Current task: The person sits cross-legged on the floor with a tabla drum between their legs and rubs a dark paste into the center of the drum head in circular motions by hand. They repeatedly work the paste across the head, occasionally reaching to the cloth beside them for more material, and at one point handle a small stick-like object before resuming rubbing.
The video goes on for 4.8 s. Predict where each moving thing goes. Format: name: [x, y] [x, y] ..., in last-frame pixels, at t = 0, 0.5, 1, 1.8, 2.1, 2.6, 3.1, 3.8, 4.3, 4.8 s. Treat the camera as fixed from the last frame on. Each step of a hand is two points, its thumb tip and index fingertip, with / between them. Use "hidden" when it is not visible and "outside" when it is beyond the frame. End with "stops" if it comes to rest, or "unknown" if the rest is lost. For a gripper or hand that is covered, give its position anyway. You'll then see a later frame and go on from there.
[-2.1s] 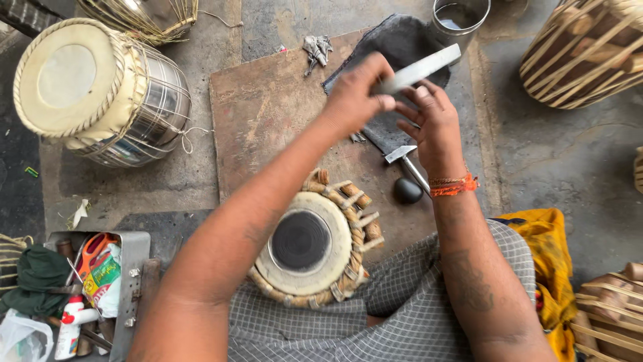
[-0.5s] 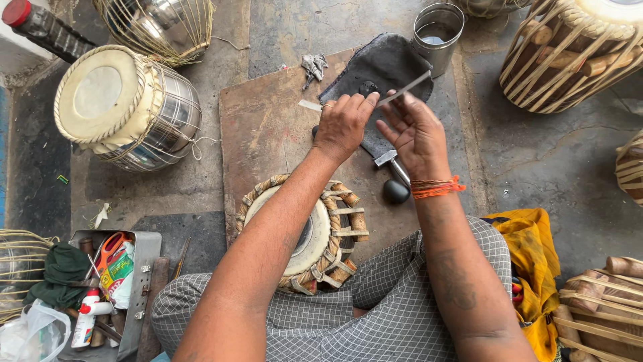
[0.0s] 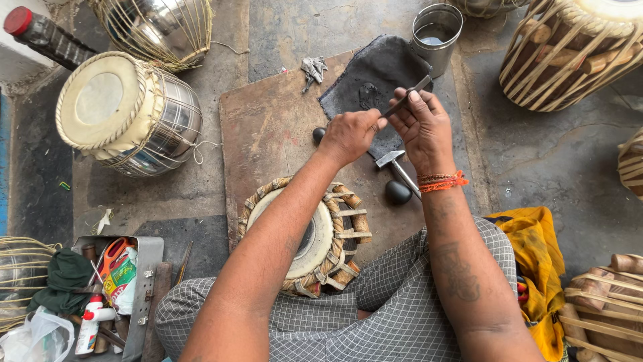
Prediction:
thin flat metal blade: [387, 114] [380, 108] [260, 142] [277, 155] [310, 159] [411, 173] [343, 143] stops
dark grey cloth: [374, 82] [374, 82] [374, 82] [371, 109] [348, 118] stops
tabla drum with black center: [297, 236] [297, 236] [297, 236] [297, 236] [297, 236] [297, 236] [301, 230] [304, 228] [297, 224] [288, 226]
left hand: [383, 120]/[372, 124] [387, 107]/[370, 111] [261, 152]/[258, 160] [279, 158]/[273, 164] [305, 166]/[301, 160] [303, 149]/[298, 133] [329, 167]/[332, 155] [326, 162]/[332, 149] [305, 168]/[302, 165] [313, 160]/[317, 149]
right hand: [414, 97]/[410, 95] [393, 106]/[388, 109] [386, 89]/[390, 82] [403, 111]/[401, 106] [336, 154]/[320, 129] [393, 118]/[389, 118] [382, 141]/[383, 113] [344, 256]/[335, 209] [346, 248]/[336, 204] [323, 254]/[315, 207]

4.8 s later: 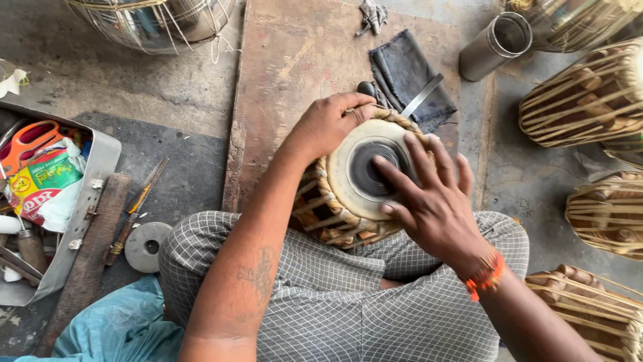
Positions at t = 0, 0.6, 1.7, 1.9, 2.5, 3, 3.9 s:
tabla drum with black center: [370, 173] [375, 175] [382, 186] stops
left hand: [370, 111]/[368, 101] [361, 111]/[354, 108] [377, 120]/[361, 104] [378, 129]/[378, 118] [376, 124]/[375, 117] [355, 116]/[335, 122] [376, 135]/[368, 134]
right hand: [377, 213]/[377, 163] [374, 215]/[377, 166] [387, 243]/[383, 187] [380, 236]/[374, 183] [375, 235]/[378, 182] [388, 202]/[400, 153] [376, 250]/[376, 197]

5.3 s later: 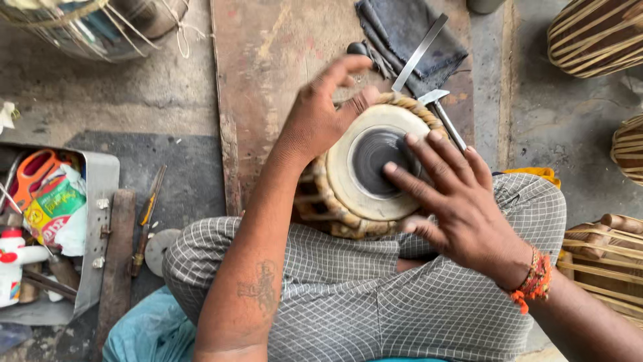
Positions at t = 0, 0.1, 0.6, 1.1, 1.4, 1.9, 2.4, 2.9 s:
left hand: [376, 96]/[367, 71] [374, 100]/[373, 83] [370, 101]/[369, 94] [372, 95]/[374, 78] [370, 99]/[377, 83] [366, 91]/[371, 80] [370, 92]/[357, 67] [374, 98]/[375, 82]
right hand: [402, 233]/[390, 171] [393, 233]/[381, 170] [385, 216]/[379, 161] [393, 229]/[380, 168] [390, 218]/[382, 155] [383, 223]/[379, 159] [396, 232]/[385, 173] [387, 231]/[379, 169]

